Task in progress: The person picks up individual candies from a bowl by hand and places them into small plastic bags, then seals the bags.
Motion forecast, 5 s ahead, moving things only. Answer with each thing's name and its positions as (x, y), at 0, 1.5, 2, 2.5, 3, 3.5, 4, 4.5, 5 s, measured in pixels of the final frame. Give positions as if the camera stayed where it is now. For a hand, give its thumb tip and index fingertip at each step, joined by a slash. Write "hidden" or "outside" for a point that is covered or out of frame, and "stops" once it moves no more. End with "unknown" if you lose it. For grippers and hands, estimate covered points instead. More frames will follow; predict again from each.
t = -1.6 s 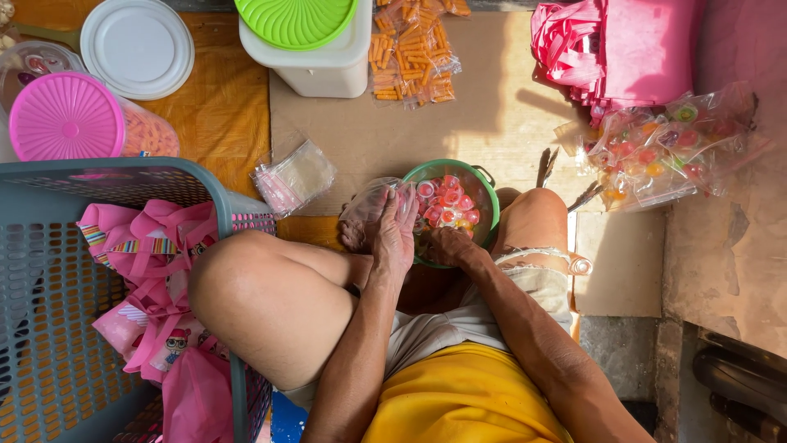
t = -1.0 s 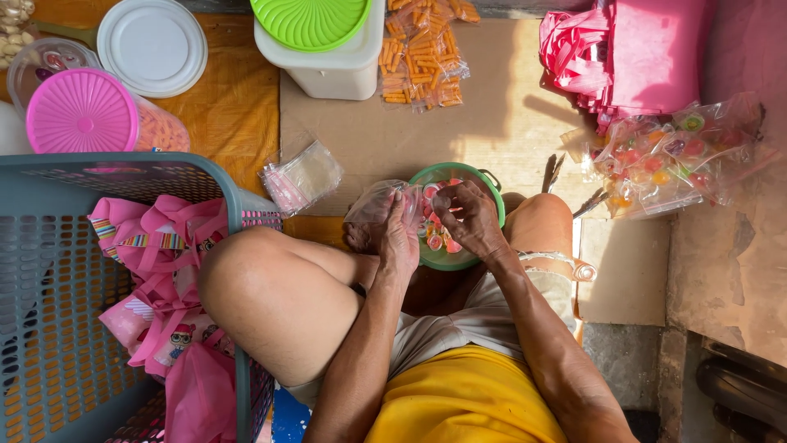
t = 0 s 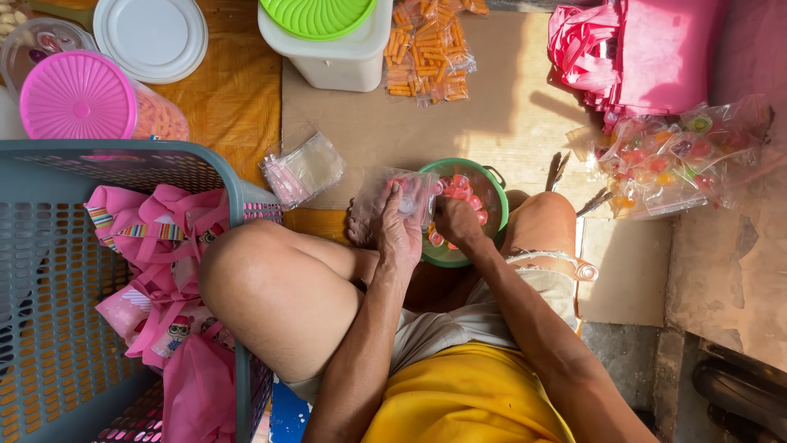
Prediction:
small clear zip bag: (398, 197) (407, 197) (413, 197) (431, 197) (479, 236) (483, 226) (500, 230) (499, 231) (505, 241)
orange jelly candy: hidden (433, 195) (426, 192) (439, 189) (481, 244) (484, 241) hidden hidden hidden
left hand: (398, 183)/(392, 178) (421, 190)/(420, 185) (400, 185)/(409, 176) (394, 190)/(412, 179) (493, 220)/(487, 230) (490, 220)/(491, 220) (512, 227)/(512, 233) (523, 234)/(507, 218) (534, 244)/(518, 226)
right hand: (435, 210)/(436, 206) (438, 212)/(442, 204) (440, 214)/(424, 220) (474, 194)/(496, 186) (501, 215)/(521, 181) (526, 212)/(542, 203) (531, 225)/(555, 214) (546, 228)/(564, 224) (555, 233)/(576, 239)

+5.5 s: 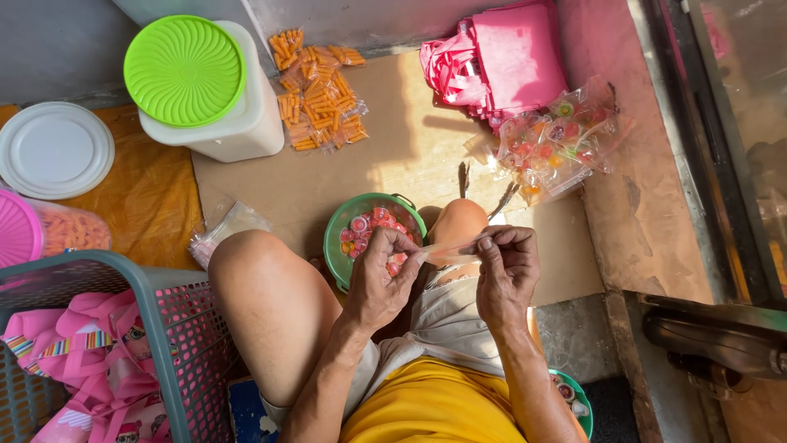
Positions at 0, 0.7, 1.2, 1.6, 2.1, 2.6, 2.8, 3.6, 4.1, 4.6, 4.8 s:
small clear zip bag: (445, 253) (416, 263) (434, 281) (547, 164) (539, 86) stops
small clear zip bag: hidden hidden hidden hidden hidden hidden (206, 217) (322, 196) (300, 242) (307, 248) (308, 245)
left hand: (419, 256)/(412, 250) (412, 238)/(404, 239) (423, 247)/(414, 249) (249, 234)/(221, 201) (225, 248)/(220, 241) (230, 209)/(227, 214) (193, 208)/(195, 201) (326, 234)/(321, 208) (334, 232)/(328, 237) (316, 231)/(319, 240) (319, 231)/(320, 238)
right hand: (483, 236)/(500, 241) (453, 269)/(457, 281) (433, 297)/(440, 251) (524, 186)/(524, 182) (450, 225)/(466, 220) (446, 223)/(462, 220) (434, 222)/(449, 207) (361, 214)/(367, 205) (390, 243)/(391, 244) (389, 252)/(388, 248) (387, 245)/(387, 236)

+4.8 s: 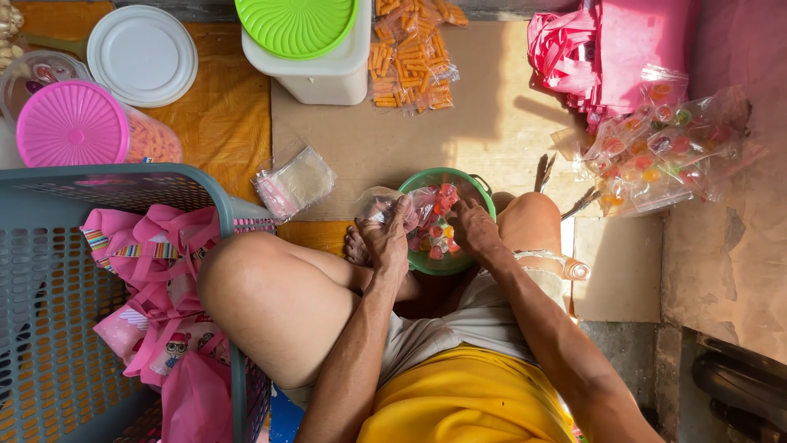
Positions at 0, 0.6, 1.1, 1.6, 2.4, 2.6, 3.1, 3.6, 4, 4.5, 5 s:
small clear zip bag: (393, 207) (417, 206) (405, 206) (398, 200) (406, 203) (408, 199) (402, 200) (401, 201) (401, 202) (406, 203) (417, 202)
orange jelly candy: hidden hidden hidden hidden hidden hidden hidden hidden hidden (454, 192) (440, 199)
left hand: (409, 195)/(407, 203) (442, 207)/(422, 195) (423, 193)/(408, 184) (406, 189)/(397, 185) (418, 190)/(404, 182) (418, 189)/(412, 185) (412, 189)/(408, 183) (408, 190)/(404, 186) (408, 190)/(402, 187) (413, 192)/(409, 189) (427, 190)/(421, 185)
right hand: (455, 222)/(456, 214) (445, 215)/(447, 205) (434, 203)/(429, 199) (423, 256)/(428, 246) (430, 211)/(432, 209) (433, 206)/(430, 201) (444, 228)/(446, 226) (451, 222)/(458, 220) (441, 240)/(448, 236) (455, 203)/(449, 203) (447, 199)/(438, 200)

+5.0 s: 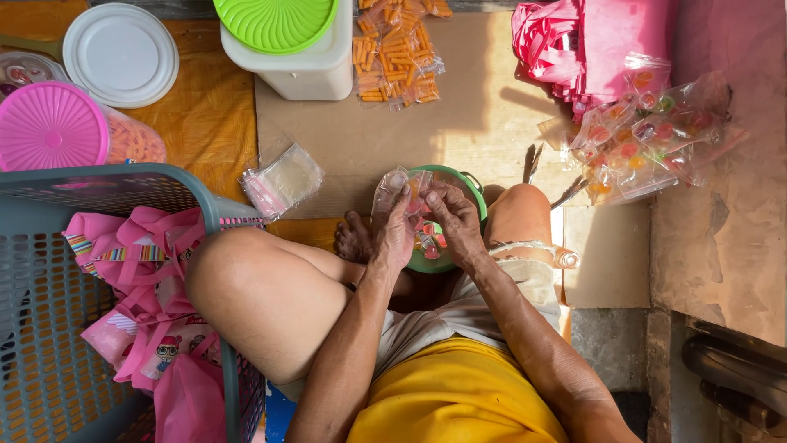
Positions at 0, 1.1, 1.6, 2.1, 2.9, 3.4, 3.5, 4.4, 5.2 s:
small clear zip bag: (402, 194) (409, 189) (401, 186) (428, 189) (445, 211) (451, 213) (451, 212) (443, 221) (457, 230)
orange jelly candy: (424, 191) (419, 184) (399, 183) (426, 184) hidden hidden hidden hidden hidden
left hand: (412, 182)/(406, 177) (392, 183)/(391, 164) (409, 187)/(391, 164) (387, 186)/(410, 170) (446, 197)/(447, 198) (453, 202)/(453, 203) (453, 205)/(452, 206) (447, 212)/(449, 212) (451, 212)/(441, 203)
right hand: (431, 191)/(423, 192) (424, 194)/(428, 189) (414, 203)/(416, 194) (462, 183)/(463, 169) (475, 197)/(485, 186) (459, 202)/(477, 187) (457, 202)/(474, 188) (447, 220)/(459, 204) (486, 214)/(499, 209)

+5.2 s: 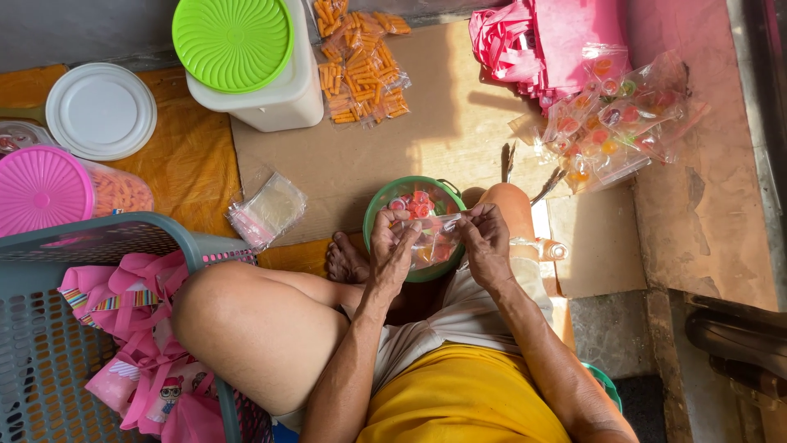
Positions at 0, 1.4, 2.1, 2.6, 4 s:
small clear zip bag: (433, 239) (474, 220) (646, 120) stops
left hand: (422, 222)/(413, 214) (423, 235)/(418, 230) (258, 208)/(248, 204) (300, 206)/(283, 200) (281, 193)/(281, 198)
right hand: (459, 220)/(471, 213) (499, 201)/(506, 198) (567, 199)/(581, 190) (534, 209)/(532, 218) (529, 207)/(528, 216)

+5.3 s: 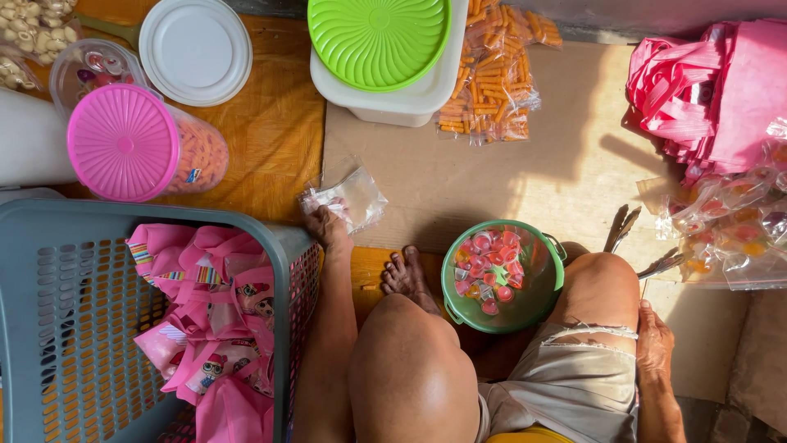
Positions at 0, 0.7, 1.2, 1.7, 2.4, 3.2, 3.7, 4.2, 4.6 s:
small clear zip bag: (346, 202) (476, 273) (520, 327) (503, 309) (510, 323) (482, 300) (455, 269) (449, 268) (453, 277)
left hand: (333, 204)/(326, 207) (478, 253)/(483, 196) (541, 356)/(521, 311) (531, 336)/(455, 288) (516, 333)/(507, 310) (472, 275)/(488, 259) (449, 255)/(458, 245) (446, 254)/(456, 246) (479, 264)/(475, 258)
right hand: (645, 301)/(635, 308) (530, 311)/(543, 268) (552, 352)/(556, 358) (536, 324)/(535, 327) (519, 331)/(527, 331) (503, 312)/(502, 298) (468, 277)/(478, 268) (494, 286)/(500, 270) (484, 287)/(491, 281)

